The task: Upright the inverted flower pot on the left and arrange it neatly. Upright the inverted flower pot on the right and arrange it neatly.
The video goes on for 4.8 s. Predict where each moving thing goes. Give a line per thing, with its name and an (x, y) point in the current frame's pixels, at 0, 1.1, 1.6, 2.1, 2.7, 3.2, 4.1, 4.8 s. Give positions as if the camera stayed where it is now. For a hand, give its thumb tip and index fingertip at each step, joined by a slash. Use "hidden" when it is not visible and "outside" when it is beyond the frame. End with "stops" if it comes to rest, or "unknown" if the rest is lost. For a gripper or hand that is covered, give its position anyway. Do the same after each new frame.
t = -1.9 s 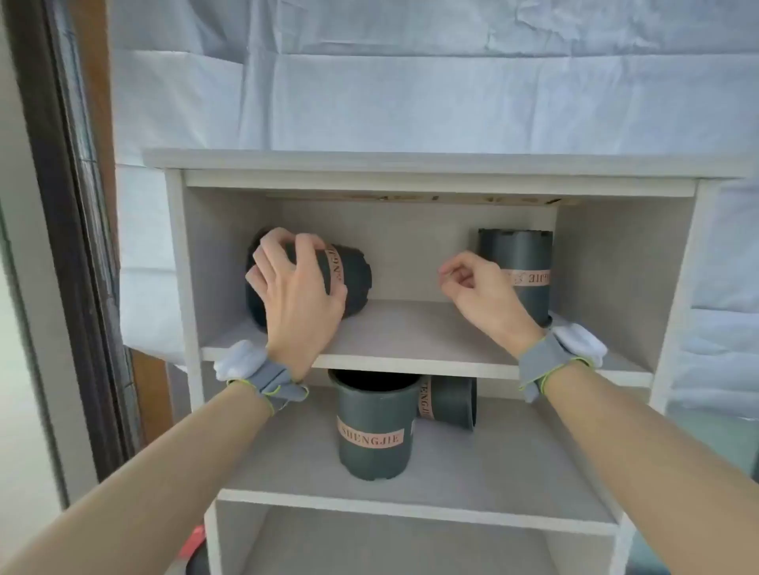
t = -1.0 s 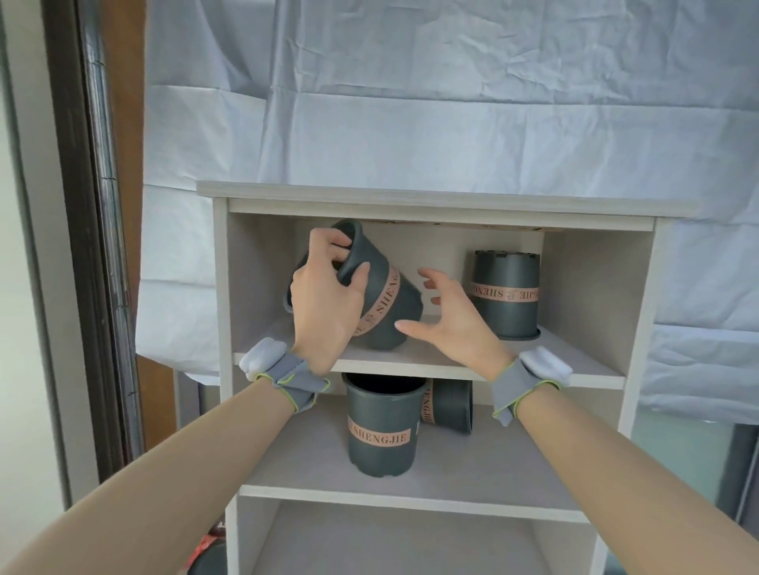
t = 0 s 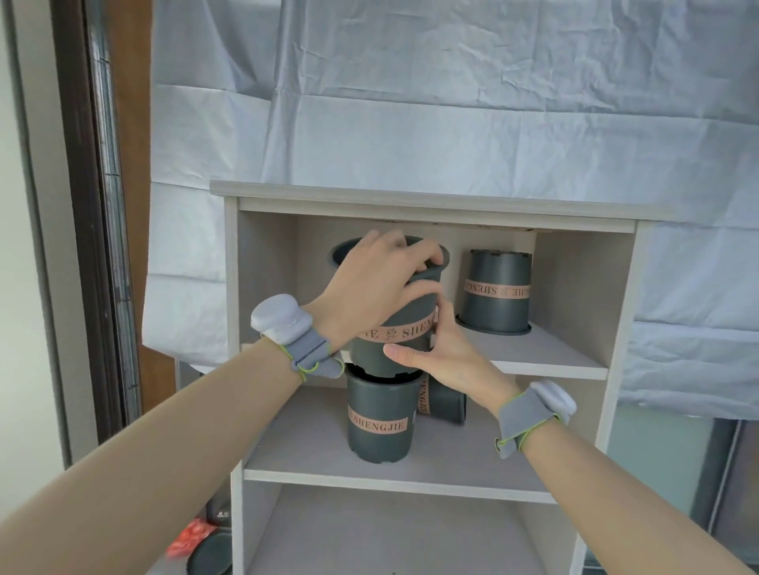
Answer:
dark green flower pot with label band: (391, 308) (374, 293) (370, 289) (375, 285) stops
dark green flower pot with label band: (496, 292) (496, 292) (496, 292) (496, 292) (496, 292) (496, 292) (495, 293) (525, 326)
left hand: (443, 279)/(435, 253) (358, 316)/(332, 279) (354, 316)/(338, 297) (366, 313)/(366, 313) (473, 301)/(457, 285) (495, 302)/(476, 282) (489, 290)/(463, 262) (485, 264)/(476, 261)
right hand: (384, 351)/(418, 287) (387, 315)/(413, 268) (384, 309)/(408, 277) (418, 308)/(410, 299) (513, 294)/(529, 281) (504, 277)/(520, 282) (516, 276)/(529, 271) (557, 267)/(544, 302)

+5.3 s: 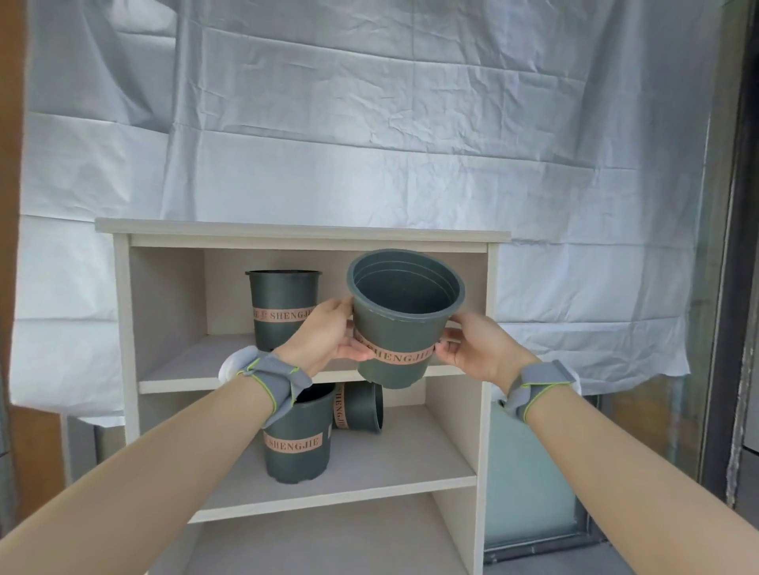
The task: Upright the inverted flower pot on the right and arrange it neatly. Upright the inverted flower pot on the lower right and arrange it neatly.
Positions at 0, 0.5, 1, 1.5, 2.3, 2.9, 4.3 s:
dark green flower pot with label band: (401, 318) (403, 321) (400, 320) (394, 312) (388, 309) stops
left hand: (354, 295)/(361, 308) (380, 307)/(368, 308) (388, 341)/(362, 311) (384, 328)/(362, 313) (315, 291)/(312, 265) (275, 287)/(272, 274) (259, 402)/(246, 418)
right hand: (437, 312)/(429, 318) (445, 300)/(433, 305) (399, 339)/(426, 302) (395, 328)/(414, 305) (389, 323)/(414, 316) (382, 324)/(409, 318) (360, 420)/(356, 430)

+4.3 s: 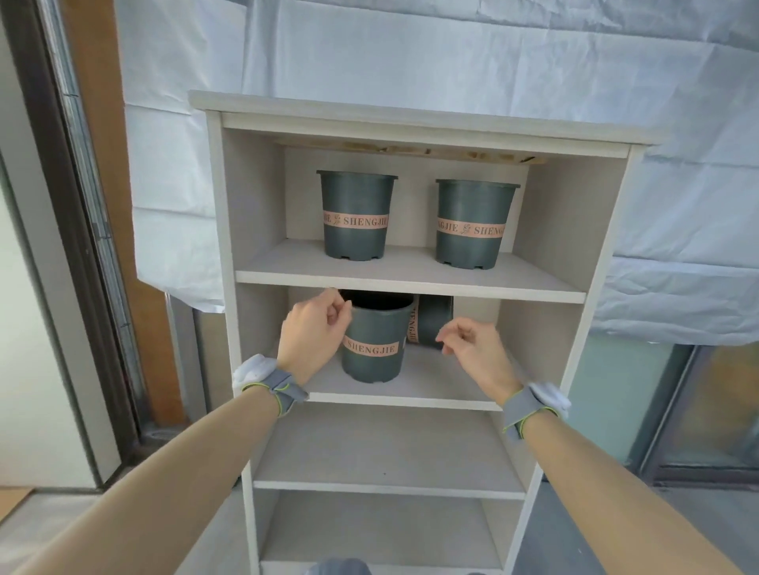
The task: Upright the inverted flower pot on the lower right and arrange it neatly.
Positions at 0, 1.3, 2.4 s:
dark green flower pot with label band: (375, 337) (348, 331) (354, 325)
left hand: (346, 302)/(335, 316) (355, 352)/(318, 316) (350, 339)/(326, 322)
right hand: (443, 335)/(439, 343) (361, 331)/(380, 312) (450, 323)/(459, 332)

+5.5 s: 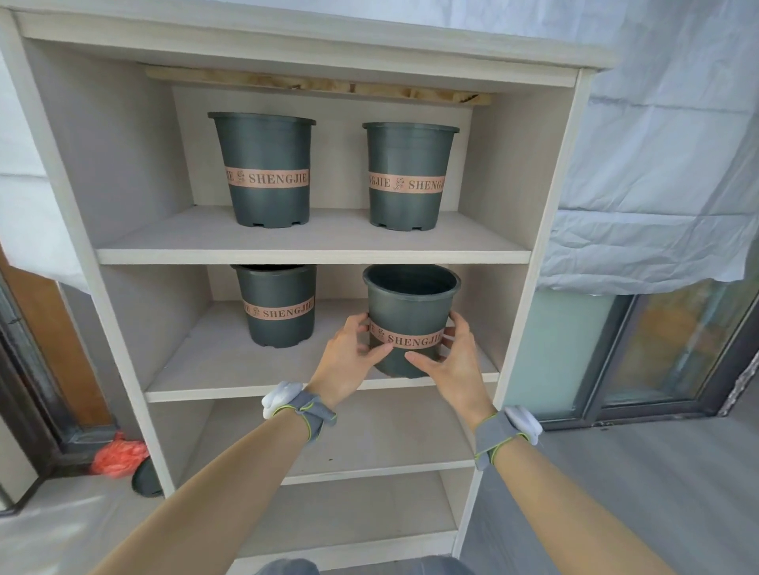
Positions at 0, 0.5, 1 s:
dark green flower pot with label band: (408, 321) (403, 309) (397, 304)
left hand: (390, 344)/(368, 313) (380, 328)/(369, 314) (383, 315)/(367, 305)
right hand: (404, 354)/(443, 308) (400, 336)/(435, 298) (397, 330)/(425, 297)

